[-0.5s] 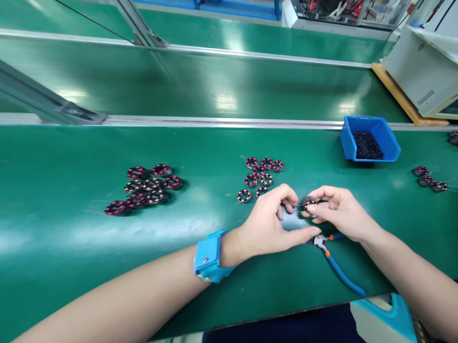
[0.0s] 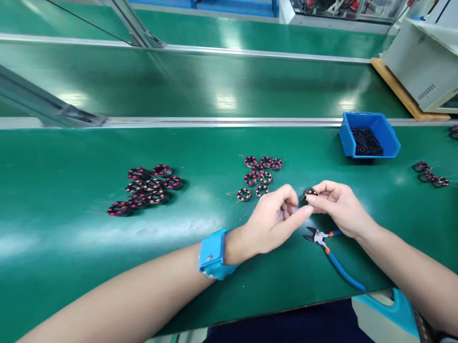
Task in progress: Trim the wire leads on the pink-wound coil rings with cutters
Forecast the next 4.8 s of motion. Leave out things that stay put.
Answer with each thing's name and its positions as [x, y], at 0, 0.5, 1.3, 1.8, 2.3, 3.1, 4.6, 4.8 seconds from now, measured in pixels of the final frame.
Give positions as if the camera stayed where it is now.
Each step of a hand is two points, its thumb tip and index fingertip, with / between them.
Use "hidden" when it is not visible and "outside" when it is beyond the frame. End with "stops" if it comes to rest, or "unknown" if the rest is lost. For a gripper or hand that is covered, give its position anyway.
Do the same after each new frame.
black copper-wound coil ring: [310, 195] [306, 205] [311, 196] [303, 206] [307, 216] [176, 215] stops
black copper-wound coil ring: [244, 194] [244, 194] [244, 194] [244, 194] [244, 194] [244, 194] [296, 209] [296, 205]
left hand: [306, 210]/[294, 218] [301, 193]/[290, 209] [314, 219]/[306, 192] [308, 217]/[311, 202] [308, 228]/[312, 223] [234, 229]/[207, 192] [267, 185]/[260, 201] [292, 218]/[279, 214]
right hand: [305, 201]/[311, 198] [298, 212]/[308, 210] [305, 197]/[310, 204] [305, 206]/[308, 196] [307, 203]/[308, 202] [321, 187]/[322, 184] [293, 214]/[294, 206] [294, 210]/[294, 199]

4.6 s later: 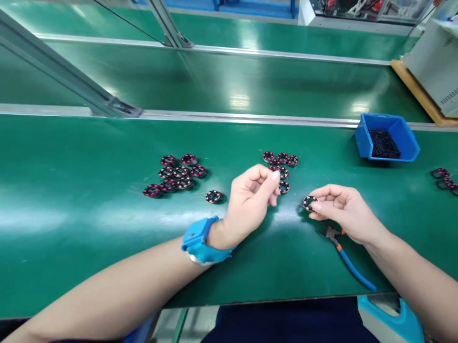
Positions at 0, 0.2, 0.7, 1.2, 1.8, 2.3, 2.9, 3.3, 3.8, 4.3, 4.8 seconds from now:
black copper-wound coil ring: [310, 203] [310, 199] [306, 205] [266, 194] [223, 182] stops
black copper-wound coil ring: [283, 188] [283, 188] [283, 188] [283, 188] [307, 198] [305, 206] [310, 197] [308, 191] [317, 216] [294, 214] [297, 218]
left hand: [287, 177]/[278, 192] [309, 209]/[295, 206] [309, 221]/[303, 208] [259, 214]/[250, 194] [309, 207]/[304, 204] [295, 175]/[296, 184] [301, 182]/[296, 176] [319, 201]/[309, 191] [325, 228]/[315, 213] [302, 227]/[300, 210] [302, 231]/[296, 207]
right hand: [309, 206]/[308, 199] [310, 202]/[309, 194] [300, 218]/[305, 205] [318, 201]/[321, 193] [306, 207]/[308, 201] [304, 209]/[304, 207] [311, 199]/[307, 200] [313, 193]/[310, 195] [326, 184]/[326, 190] [354, 265]/[356, 218] [305, 194]/[310, 200]

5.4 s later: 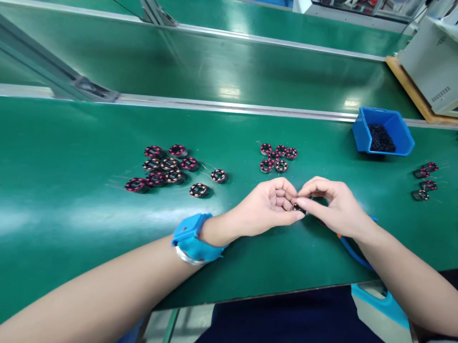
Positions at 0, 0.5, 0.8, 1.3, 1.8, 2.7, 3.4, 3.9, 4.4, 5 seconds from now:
blue-handled wire cutters: [346, 243] [346, 243] [346, 243] [349, 220] [333, 196] [328, 197] [329, 197] [334, 198] [331, 198] [330, 199]
left hand: [305, 220]/[296, 199] [305, 219]/[297, 196] [305, 214]/[300, 200] [307, 214]/[302, 203] [306, 217]/[303, 208] [305, 215]/[304, 206] [305, 215]/[306, 204] stops
right hand: [303, 201]/[306, 199] [316, 185]/[321, 193] [337, 237]/[335, 194] [363, 228]/[355, 208] [334, 206]/[324, 201] [330, 205]/[322, 209] [327, 204]/[328, 211] [332, 206]/[329, 210] [329, 206]/[327, 211] [328, 207]/[327, 213]

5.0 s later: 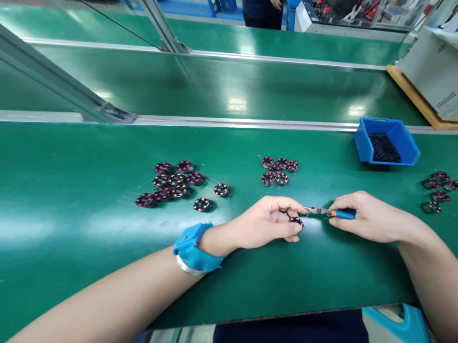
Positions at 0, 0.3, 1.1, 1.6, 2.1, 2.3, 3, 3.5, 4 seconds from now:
blue-handled wire cutters: [333, 213] [333, 213] [333, 215] [334, 214] [332, 214] [332, 214] [338, 194] [335, 192] [326, 202]
black copper-wound coil ring: [296, 223] [297, 223] [293, 215] [293, 216] [293, 215] [294, 215] [262, 226] [239, 203] [218, 182]
left hand: [306, 235]/[309, 217] [306, 236]/[308, 216] [305, 230]/[306, 211] [305, 229]/[306, 211] [307, 228]/[306, 211] [307, 228]/[306, 211] [267, 228]/[268, 218] [259, 190]/[255, 172] [312, 202]/[294, 202]
right hand: [332, 221]/[331, 227] [332, 222]/[333, 228] [333, 222]/[329, 224] [332, 223]/[330, 226] [333, 221]/[334, 230] [333, 222]/[334, 229] [334, 201]/[337, 202] [333, 199]/[337, 202] [306, 228]/[313, 211]

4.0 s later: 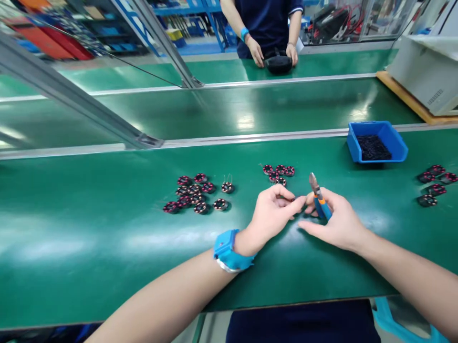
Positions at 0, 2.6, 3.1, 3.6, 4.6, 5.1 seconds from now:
blue-handled wire cutters: [319, 199] [316, 191] [315, 190] [317, 191] [331, 201] [330, 215]
pink-wound coil ring: hidden [297, 206] [300, 205] [301, 205] [299, 219] [300, 219]
right hand: [301, 223]/[308, 208] [299, 204]/[304, 201] [299, 204]/[303, 202] [301, 203]/[303, 200] [327, 215]/[322, 217] [323, 225]/[325, 233]

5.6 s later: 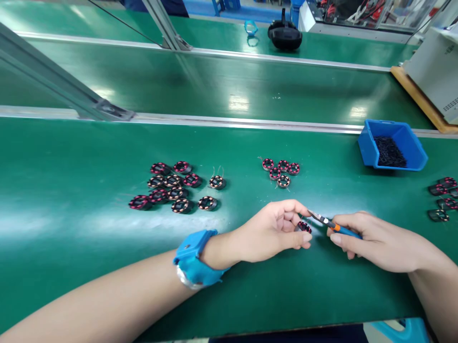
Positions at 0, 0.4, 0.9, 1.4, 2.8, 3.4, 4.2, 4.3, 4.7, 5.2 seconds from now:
pink-wound coil ring: [304, 227] [304, 228] [304, 228] [302, 226] [302, 227] [292, 220] [296, 222] stops
right hand: [328, 237]/[337, 250] [329, 234]/[343, 252] [332, 230]/[346, 248] [337, 235]/[345, 248] [336, 231]/[348, 247] [335, 234]/[342, 248] [332, 235]/[336, 247] [332, 235]/[333, 246] [333, 238]/[340, 249] [332, 238]/[345, 252]

